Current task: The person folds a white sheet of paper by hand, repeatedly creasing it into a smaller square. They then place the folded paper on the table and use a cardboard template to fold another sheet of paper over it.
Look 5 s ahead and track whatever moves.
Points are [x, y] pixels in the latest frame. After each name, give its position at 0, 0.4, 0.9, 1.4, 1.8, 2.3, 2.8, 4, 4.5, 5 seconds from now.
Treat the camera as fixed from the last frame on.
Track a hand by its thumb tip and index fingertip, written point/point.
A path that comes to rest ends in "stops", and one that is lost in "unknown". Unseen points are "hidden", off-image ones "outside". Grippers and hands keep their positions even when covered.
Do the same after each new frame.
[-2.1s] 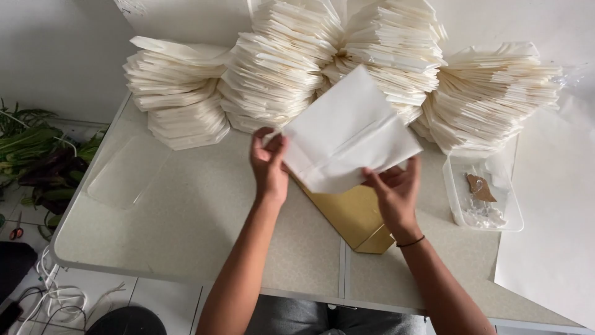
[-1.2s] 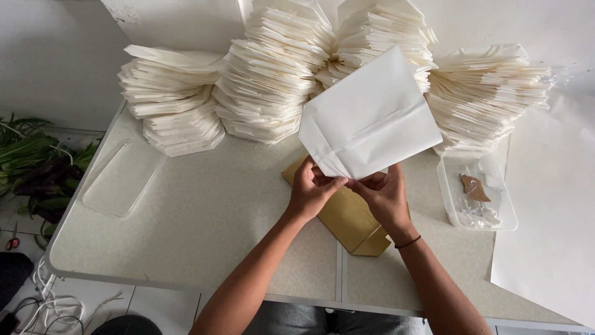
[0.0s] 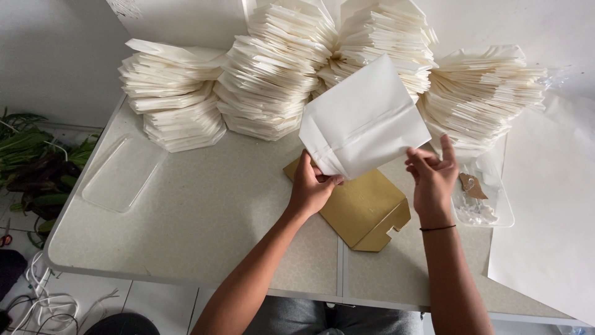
white folded paper bag: [363, 119] [365, 120] [351, 105] [372, 114] [366, 106] [359, 124] [351, 131] [342, 123] [350, 128] [358, 125]
left hand: [339, 178]/[323, 153] [338, 178]/[323, 155] [333, 169]/[318, 151] [335, 169]/[327, 161] [329, 164]/[320, 159] [319, 160]/[313, 156] [323, 162]/[317, 156] [339, 176]/[332, 165] [347, 184]/[335, 162] [336, 172]/[319, 147]
right hand: [410, 150]/[444, 140] [425, 147]/[456, 139] [448, 144]/[462, 137] [369, 172]/[404, 141] [361, 175]/[400, 142] [369, 179]/[414, 140] [373, 177]/[415, 140] [354, 179]/[375, 151] [352, 181]/[374, 159] [356, 181]/[378, 166]

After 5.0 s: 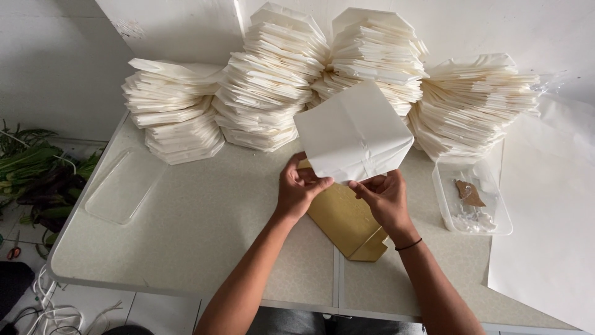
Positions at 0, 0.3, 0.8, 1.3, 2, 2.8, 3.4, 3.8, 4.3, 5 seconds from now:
white folded paper bag: [354, 132] [357, 133] [349, 133] [333, 124] [342, 134] [348, 127] [355, 124] [347, 133] [350, 128] [336, 150]
left hand: [333, 179]/[316, 154] [324, 174]/[306, 149] [304, 160]/[286, 144] [308, 158]/[291, 150] [336, 180]/[318, 166] [289, 150]/[267, 138] [345, 187]/[331, 163] [338, 180]/[322, 160] [293, 151]/[268, 140] [305, 155]/[288, 140]
right hand: [354, 187]/[376, 172] [356, 185]/[378, 166] [358, 193]/[372, 167] [352, 190]/[367, 155] [346, 187]/[372, 157] [358, 186]/[380, 151] [350, 184]/[374, 164] [346, 185]/[367, 169] [356, 185]/[376, 164] [377, 178]/[383, 144]

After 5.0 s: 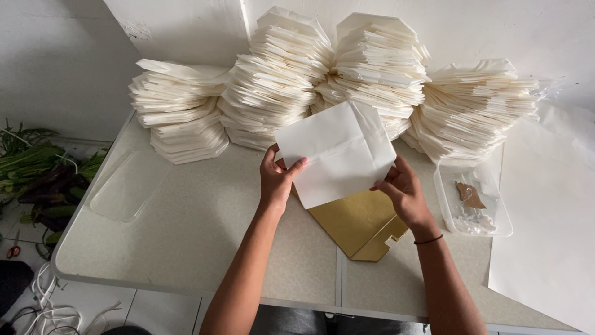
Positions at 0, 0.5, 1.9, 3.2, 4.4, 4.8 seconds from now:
white folded paper bag: [337, 154] [345, 170] [324, 166] [351, 158] [368, 125] [362, 126]
left hand: [306, 157]/[289, 143] [319, 172]/[304, 150] [342, 191]/[348, 189] [281, 153]/[283, 149] [340, 184]/[338, 178] [342, 184]/[333, 174]
right hand: [377, 182]/[383, 148] [386, 171]/[418, 140] [354, 186]/[363, 171] [398, 165]/[431, 145] [351, 182]/[377, 161] [342, 182]/[369, 164]

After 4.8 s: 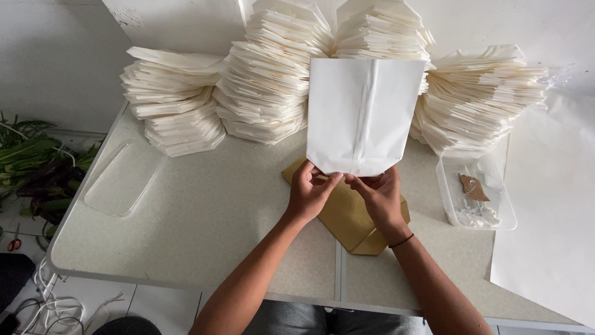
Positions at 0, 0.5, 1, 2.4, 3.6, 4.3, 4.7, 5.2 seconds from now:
white folded paper bag: [363, 116] [343, 110] [344, 116] [359, 131] [374, 155] [368, 157] [361, 169] [365, 154]
left hand: [341, 176]/[332, 165] [331, 171]/[320, 154] [329, 171]/[319, 154] [325, 167]/[319, 152] [338, 191]/[344, 183] [334, 180]/[335, 169] [329, 177]/[331, 163] [311, 159]/[313, 159]
right hand: [341, 174]/[370, 155] [363, 166]/[390, 144] [358, 172]/[387, 144] [354, 173]/[384, 142] [378, 157]/[424, 140] [408, 152]/[460, 132] [388, 166]/[434, 126] [407, 155]/[456, 131]

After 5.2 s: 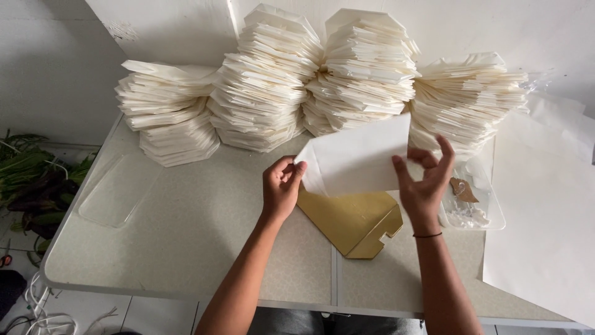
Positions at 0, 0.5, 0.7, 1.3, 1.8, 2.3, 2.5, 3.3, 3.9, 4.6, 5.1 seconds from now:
white folded paper bag: [355, 158] [343, 161] [344, 161] [348, 163] [328, 153] [328, 129] [349, 121] [344, 122] [335, 120] [333, 134] [334, 138]
left hand: [303, 164]/[305, 165] [309, 170]/[310, 162] [320, 175]/[321, 173] [333, 186]/[335, 185] [293, 162]/[295, 163] [267, 153]/[265, 153] [307, 166]/[294, 153] [330, 184]/[298, 150] [326, 184]/[290, 147] [337, 190]/[311, 156] [342, 193]/[316, 152]
right hand: [395, 158]/[440, 135] [367, 170]/[377, 162] [368, 170]/[374, 157] [340, 184]/[343, 176] [390, 159]/[398, 155] [334, 187]/[367, 151] [347, 179]/[378, 149] [333, 189]/[367, 149] [353, 176]/[383, 149] [362, 172]/[386, 149] [359, 173]/[380, 155]

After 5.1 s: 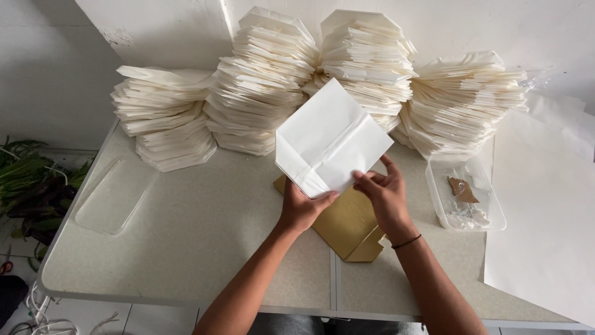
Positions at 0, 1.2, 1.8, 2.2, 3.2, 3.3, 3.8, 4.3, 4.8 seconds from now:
white folded paper bag: [332, 140] [357, 156] [338, 165] [340, 166] [341, 177] [340, 178] [315, 176] [311, 172] [325, 170]
left hand: [341, 195]/[315, 154] [306, 183]/[324, 168] [319, 184]/[325, 178] [326, 190]/[330, 189] [303, 175]/[307, 174] [304, 184]/[310, 183] [318, 185]/[323, 186] [331, 192]/[334, 191] [321, 185]/[324, 186]
right hand: [358, 174]/[379, 156] [352, 191]/[395, 201] [345, 189]/[349, 184] [338, 199]/[342, 197] [382, 182]/[391, 186] [372, 182]/[387, 186] [345, 193]/[352, 197] [339, 190]/[347, 188] [354, 183]/[361, 184]

